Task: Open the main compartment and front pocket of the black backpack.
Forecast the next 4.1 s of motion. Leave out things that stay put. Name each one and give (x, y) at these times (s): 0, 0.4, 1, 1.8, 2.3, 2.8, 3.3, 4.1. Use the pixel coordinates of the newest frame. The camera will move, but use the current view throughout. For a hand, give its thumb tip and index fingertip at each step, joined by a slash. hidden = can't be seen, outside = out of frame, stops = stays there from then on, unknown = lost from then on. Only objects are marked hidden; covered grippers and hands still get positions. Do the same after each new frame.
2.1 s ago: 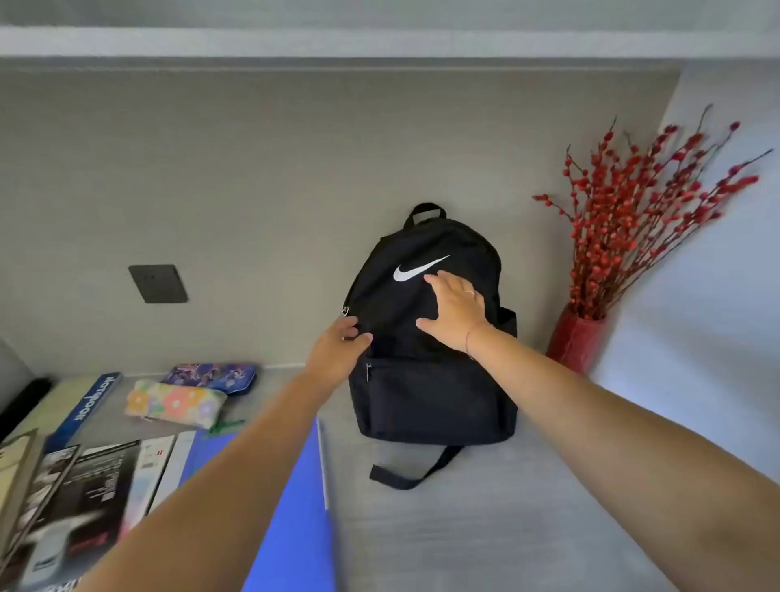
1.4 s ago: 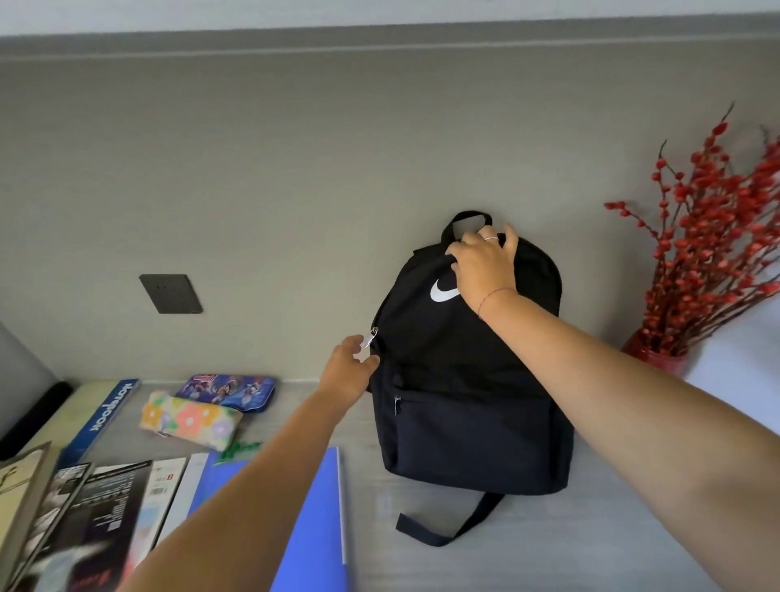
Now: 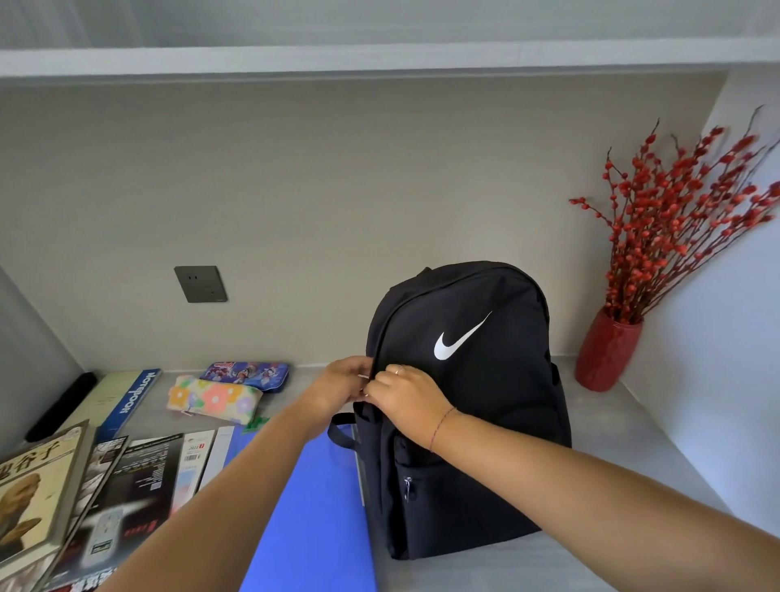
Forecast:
black Nike backpack: (467, 405) (468, 404) (469, 418) (475, 413) (465, 401) (461, 400) (458, 400) (455, 393)
left hand: (361, 391)/(386, 375) (380, 394)/(376, 392) (445, 307)/(442, 289) (412, 256)/(418, 254) (374, 343)/(378, 346) (403, 431)/(396, 419) (388, 433)/(379, 418) (391, 412)/(381, 402)
right hand: (382, 413)/(381, 409) (393, 343)/(400, 351) (474, 281)/(470, 285) (575, 371)/(582, 396) (525, 416)/(545, 418) (400, 486)/(404, 491) (443, 467)/(446, 480) (561, 427)/(561, 436)

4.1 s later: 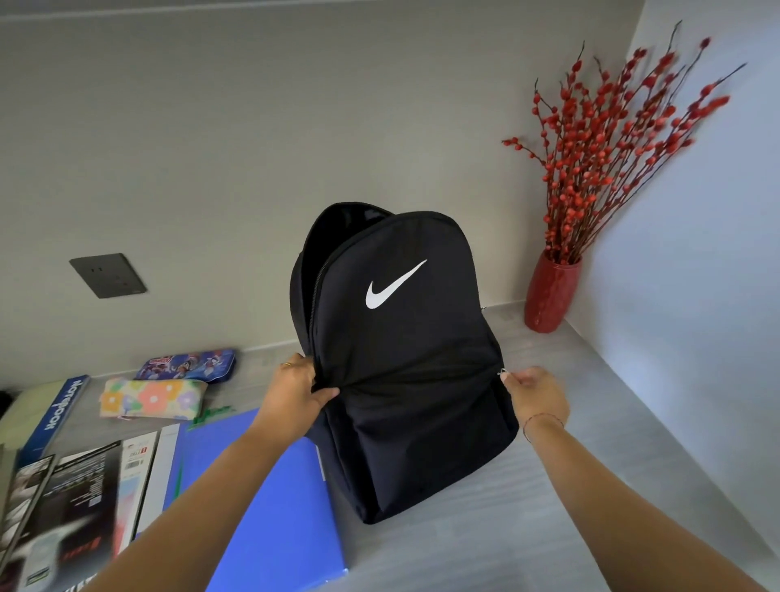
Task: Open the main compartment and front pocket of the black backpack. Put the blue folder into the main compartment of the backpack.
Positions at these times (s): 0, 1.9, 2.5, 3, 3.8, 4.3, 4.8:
black Nike backpack: (400, 356) (411, 400) (427, 420) (423, 435) (441, 417) stops
blue folder bundled with green-spined clear covers: (262, 507) (262, 507) (262, 507) (262, 507) (239, 506) (212, 512) (190, 512)
left hand: (333, 387)/(322, 377) (428, 481)/(427, 544) (344, 350)/(339, 362) (327, 350)/(333, 372) (179, 555)/(183, 548) (177, 521)/(177, 520) (160, 525)/(147, 526)
right hand: (506, 374)/(507, 382) (438, 241)/(411, 234) (476, 291)/(476, 294) (479, 338)/(480, 350) (248, 518)/(269, 477) (282, 478)/(314, 463) (259, 479)/(271, 484)

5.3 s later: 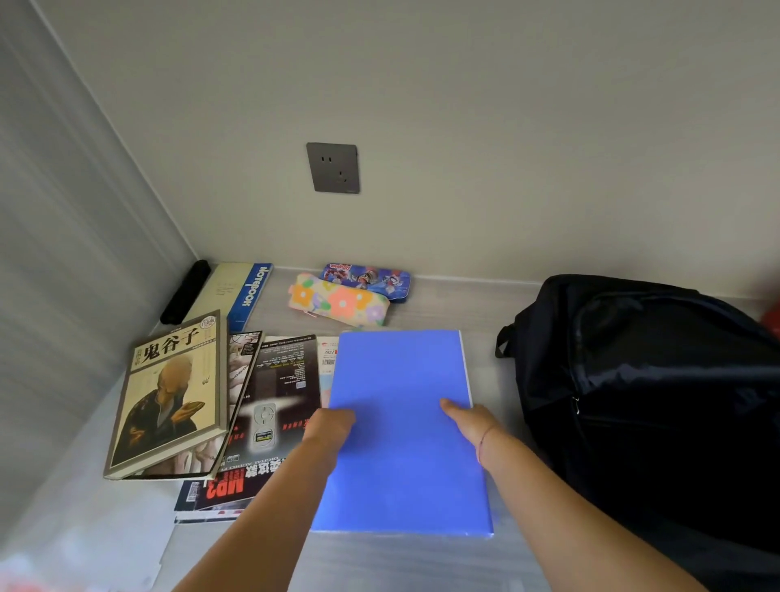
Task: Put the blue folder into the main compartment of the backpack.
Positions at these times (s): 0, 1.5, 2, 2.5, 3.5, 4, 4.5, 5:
blue folder bundled with green-spined clear covers: (402, 427) (435, 428) (441, 444) (426, 372) (424, 380) (523, 456) outside outside
left hand: (352, 422)/(354, 425) (403, 416)/(376, 413) (414, 447)/(407, 439) (381, 418)/(380, 380) (384, 419)/(378, 385) (472, 453)/(472, 436) outside/(707, 585) (666, 521)/(629, 485)
right hand: (442, 399)/(454, 413) (479, 412)/(497, 416) (478, 423)/(480, 421) (486, 393)/(473, 355) (473, 406)/(470, 377) (606, 450)/(583, 423) outside outside

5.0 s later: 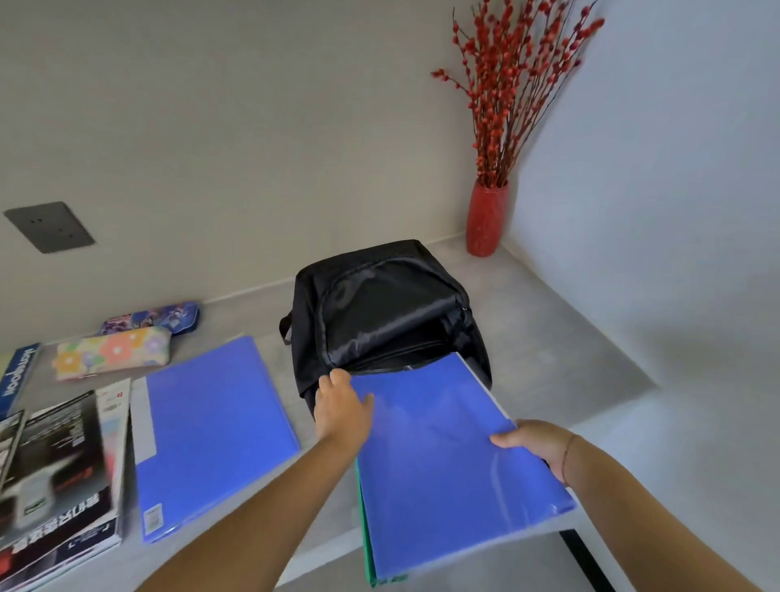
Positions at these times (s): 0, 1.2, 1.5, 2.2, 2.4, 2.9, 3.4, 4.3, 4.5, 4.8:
blue folder bundled with green-spined clear covers: (445, 461) (430, 430) (405, 415) (404, 410) (406, 404) (402, 372) (406, 371) (388, 366) stops
blue folder with white spine label and barcode: (210, 430) (210, 430) (210, 430) (210, 430) (210, 430) (210, 430) (210, 430) (214, 421) (216, 419) (202, 408)
left hand: (369, 394)/(347, 382) (383, 333)/(385, 329) (391, 339)/(394, 335) (386, 338)/(384, 343) (385, 335)/(382, 343) (385, 331)/(380, 335) (373, 360)/(370, 332) (171, 441)/(170, 453) (178, 435)/(181, 445) (159, 427)/(165, 425)
right hand: (491, 439)/(487, 441) (473, 404)/(466, 410) (438, 388)/(448, 400) (422, 453)/(417, 466) (421, 432)/(416, 435) (402, 391)/(398, 392) (385, 392)/(393, 376) (248, 399)/(257, 398) (256, 397)/(258, 396) (243, 387)/(243, 384)

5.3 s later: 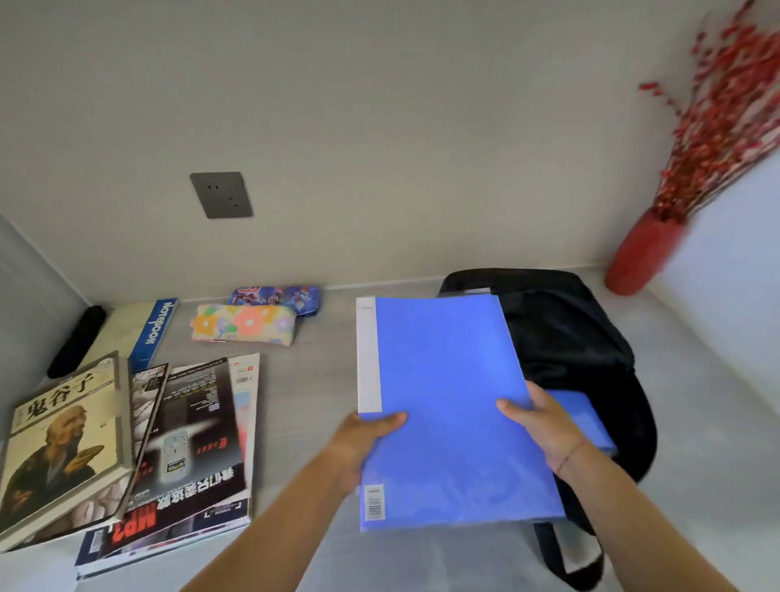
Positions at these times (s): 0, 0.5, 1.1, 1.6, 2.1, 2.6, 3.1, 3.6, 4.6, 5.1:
black Nike backpack: (561, 366) (561, 366) (526, 364) (520, 367) (512, 368) (513, 365) (509, 364) (509, 381) (504, 354) (504, 354)
blue folder with white spine label and barcode: (448, 411) (636, 557) (594, 538) (585, 512) (590, 508) (567, 477) (559, 482) (542, 426) (546, 412) (550, 413)
left hand: (409, 421)/(413, 413) (518, 464)/(510, 458) (523, 399)/(539, 381) (513, 380)/(545, 372) (486, 373)/(507, 353) (485, 381)/(500, 373) (504, 384)/(513, 381) (503, 393)/(518, 393) (481, 391)/(473, 375) (177, 470)/(180, 465)
right hand: (497, 403)/(492, 387) (688, 542)/(670, 523) (652, 538)/(641, 533) (643, 493)/(645, 499) (650, 489)/(655, 496) (623, 445)/(640, 454) (627, 556)/(618, 563) (587, 448)/(572, 451) (559, 442)/(562, 431) (317, 466)/(326, 461)

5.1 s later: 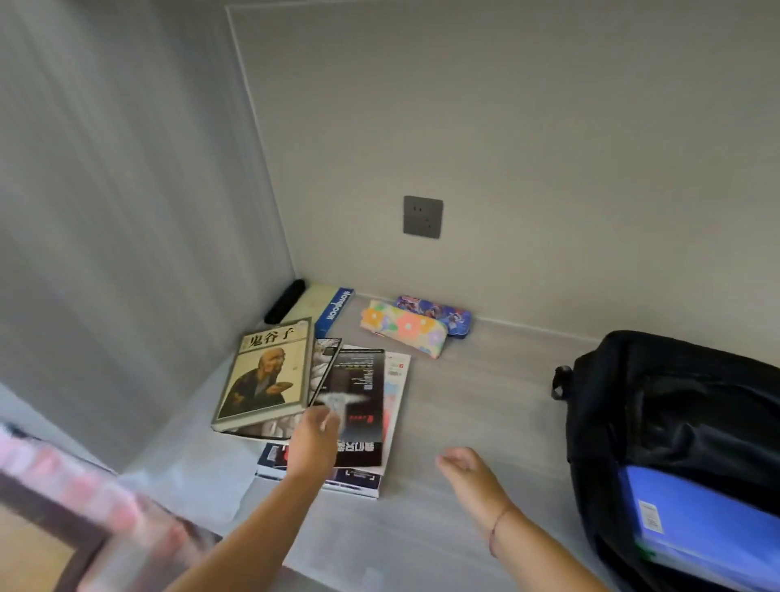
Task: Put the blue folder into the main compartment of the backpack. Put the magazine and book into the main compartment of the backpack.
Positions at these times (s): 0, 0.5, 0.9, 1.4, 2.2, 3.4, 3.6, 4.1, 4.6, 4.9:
stack of magazines with black MP3 cover on top: (351, 415) (351, 415) (351, 415) (351, 415) (342, 412) (425, 461) (425, 461) (416, 407) (417, 386) (418, 388)
left hand: (332, 414)/(332, 412) (233, 380)/(218, 393) (248, 378)/(239, 396) (259, 383)/(237, 393) (324, 408)/(303, 362) (389, 407)/(382, 413) (393, 417)/(387, 420) (385, 391)/(381, 367) (382, 381)/(381, 356) (381, 391)/(379, 365)
right hand: (436, 460)/(441, 461) (302, 377)/(309, 388) (300, 367)/(296, 383) (311, 373)/(314, 396) (365, 382)/(362, 384) (452, 442)/(456, 438) (448, 442)/(448, 434) (458, 411)/(475, 372) (446, 395)/(450, 363) (437, 408)/(445, 374)

